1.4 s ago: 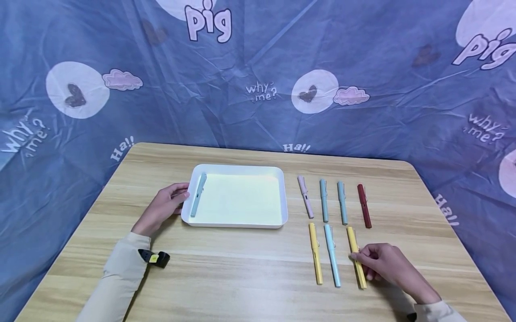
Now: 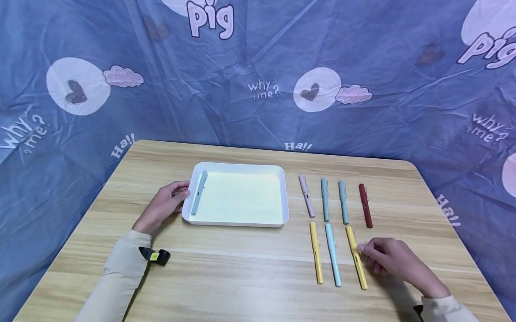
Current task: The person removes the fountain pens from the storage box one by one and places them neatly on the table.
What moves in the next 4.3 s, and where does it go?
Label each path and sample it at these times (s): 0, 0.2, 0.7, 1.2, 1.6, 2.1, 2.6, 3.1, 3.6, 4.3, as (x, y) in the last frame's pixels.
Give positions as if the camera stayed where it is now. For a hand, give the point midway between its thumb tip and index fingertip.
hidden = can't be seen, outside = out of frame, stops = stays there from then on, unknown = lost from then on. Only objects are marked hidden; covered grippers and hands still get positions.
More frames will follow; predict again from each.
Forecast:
right hand: (370, 257) (369, 250) (366, 234) (358, 220) (340, 213) (314, 202) (287, 191) (259, 192) (237, 189) (217, 187)

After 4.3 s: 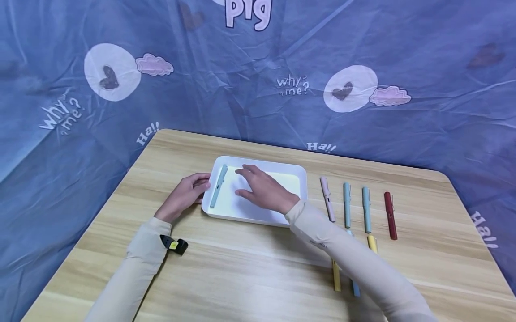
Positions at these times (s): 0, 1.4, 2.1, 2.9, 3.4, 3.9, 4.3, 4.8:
teal fountain pen: (218, 186) (218, 186) (217, 186) (219, 185) (221, 184) (222, 183) (225, 183) (228, 181)
right hand: (240, 183) (225, 187) (221, 188) (223, 186) (223, 187) (224, 185) (227, 186) (231, 185)

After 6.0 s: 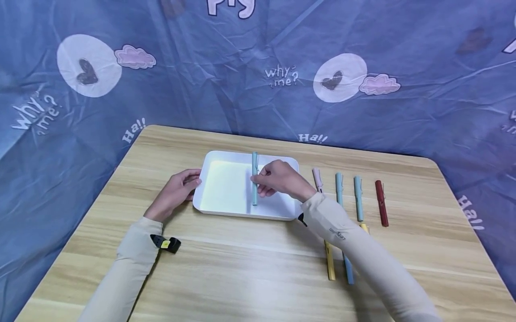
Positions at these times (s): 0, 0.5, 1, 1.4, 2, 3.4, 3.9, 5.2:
teal fountain pen: (255, 179) (279, 183) (308, 191) (326, 195) (342, 204) (389, 235) (398, 250) (399, 261)
right hand: (259, 184) (285, 189) (314, 198) (332, 201) (349, 210) (398, 242) (408, 259) (408, 269)

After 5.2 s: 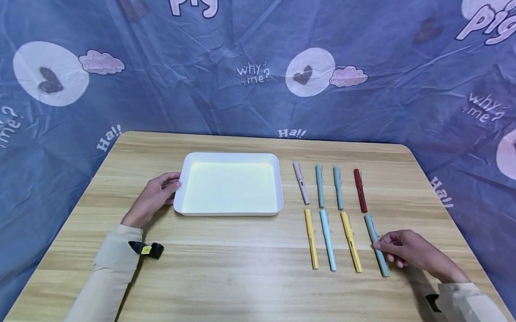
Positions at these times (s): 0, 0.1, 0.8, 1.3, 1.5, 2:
right hand: (386, 252) (386, 252) (387, 251) (385, 251) (386, 249) (384, 234)

